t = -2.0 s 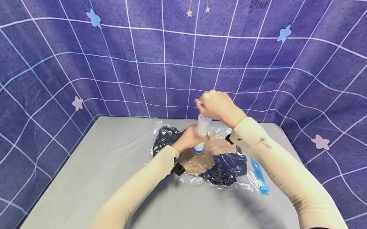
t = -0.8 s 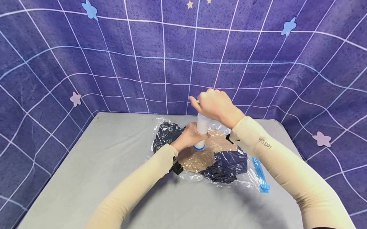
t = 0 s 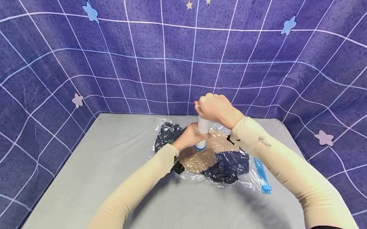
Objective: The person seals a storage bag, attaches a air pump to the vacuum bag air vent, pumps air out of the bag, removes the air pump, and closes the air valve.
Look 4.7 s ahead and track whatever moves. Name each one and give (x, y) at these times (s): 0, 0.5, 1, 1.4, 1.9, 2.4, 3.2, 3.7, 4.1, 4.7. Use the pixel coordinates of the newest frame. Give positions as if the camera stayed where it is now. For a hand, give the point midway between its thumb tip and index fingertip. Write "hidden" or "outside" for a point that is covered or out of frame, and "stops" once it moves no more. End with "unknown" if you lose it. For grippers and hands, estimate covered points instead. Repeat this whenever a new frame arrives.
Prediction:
right hand: (197, 106) (197, 88) (203, 80) (197, 107) (199, 112) (199, 112) (200, 104) (208, 86) (201, 95) (197, 111)

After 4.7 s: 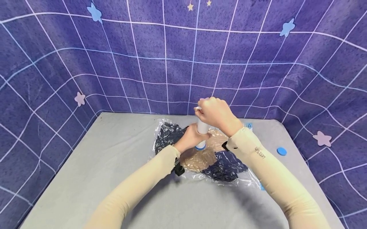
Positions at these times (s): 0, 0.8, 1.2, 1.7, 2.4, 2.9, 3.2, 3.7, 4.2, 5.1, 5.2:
left hand: (205, 132) (201, 134) (197, 137) (178, 151) (180, 148) (194, 130) (196, 128) (197, 132) (197, 135) (200, 135) (200, 135)
right hand: (197, 110) (200, 115) (197, 125) (198, 127) (197, 123) (201, 119) stops

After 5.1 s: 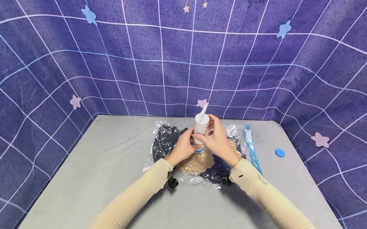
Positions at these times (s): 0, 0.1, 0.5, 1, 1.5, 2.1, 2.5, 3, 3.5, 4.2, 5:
white hand air pump: (200, 130) (200, 130) (201, 130) (198, 131) (200, 128) (202, 128) (204, 129) (206, 130) (220, 125) (268, 129) (267, 137)
left hand: (198, 138) (198, 137) (194, 136) (195, 137) (196, 134) (198, 133) (199, 134) (189, 142) (174, 161) (173, 162) (168, 165)
right hand: (198, 124) (198, 124) (198, 126) (196, 129) (198, 126) (200, 127) (201, 128) (203, 129) (218, 123) (267, 124) (274, 145)

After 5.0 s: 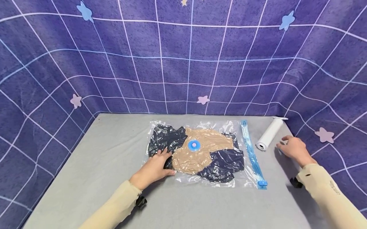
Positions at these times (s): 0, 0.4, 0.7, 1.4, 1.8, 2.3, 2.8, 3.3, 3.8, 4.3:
round blue valve cap: (283, 143) (283, 139) (249, 127) (190, 146) (191, 146) (192, 144) (192, 145) (191, 147) (190, 146) hidden
right hand: (277, 142) (274, 138) (243, 127) (188, 147) (188, 148) (188, 146) (191, 149) (188, 150) (187, 147) unknown

